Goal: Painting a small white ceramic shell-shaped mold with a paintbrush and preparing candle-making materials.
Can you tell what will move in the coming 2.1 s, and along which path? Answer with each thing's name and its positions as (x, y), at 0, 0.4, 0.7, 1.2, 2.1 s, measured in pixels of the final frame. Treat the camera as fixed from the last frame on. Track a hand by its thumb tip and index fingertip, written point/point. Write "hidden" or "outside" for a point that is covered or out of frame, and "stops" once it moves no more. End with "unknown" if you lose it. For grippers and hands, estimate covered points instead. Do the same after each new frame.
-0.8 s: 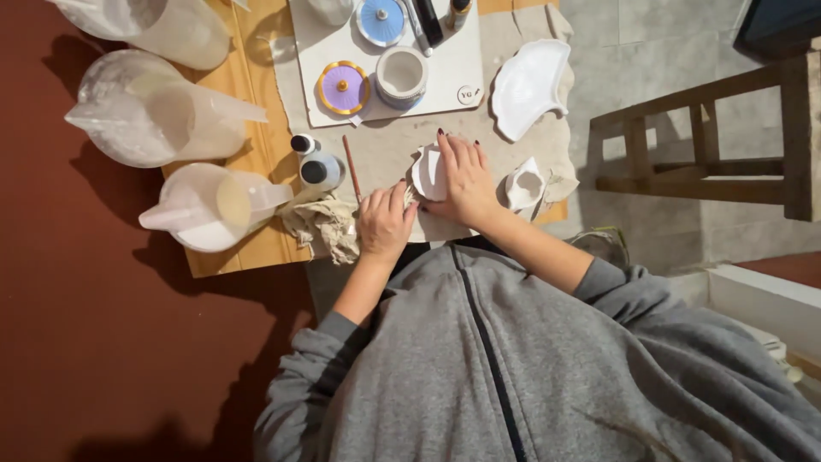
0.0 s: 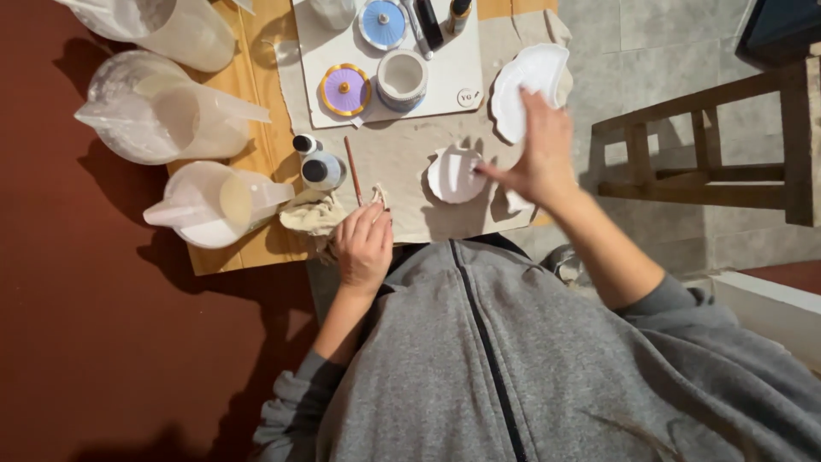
small dark bottle with orange label and black cap: (459, 14) (459, 14) (459, 14) (459, 14) (384, 180)
left hand: (387, 221)/(386, 211) (369, 222)/(372, 219) (382, 224)/(375, 229) (365, 250)/(366, 246) (393, 190)/(381, 181)
right hand: (482, 169)/(527, 87) (555, 129)/(621, 63) (520, 155)/(562, 90) (402, 105)/(393, 42) (375, 177)/(401, 172)

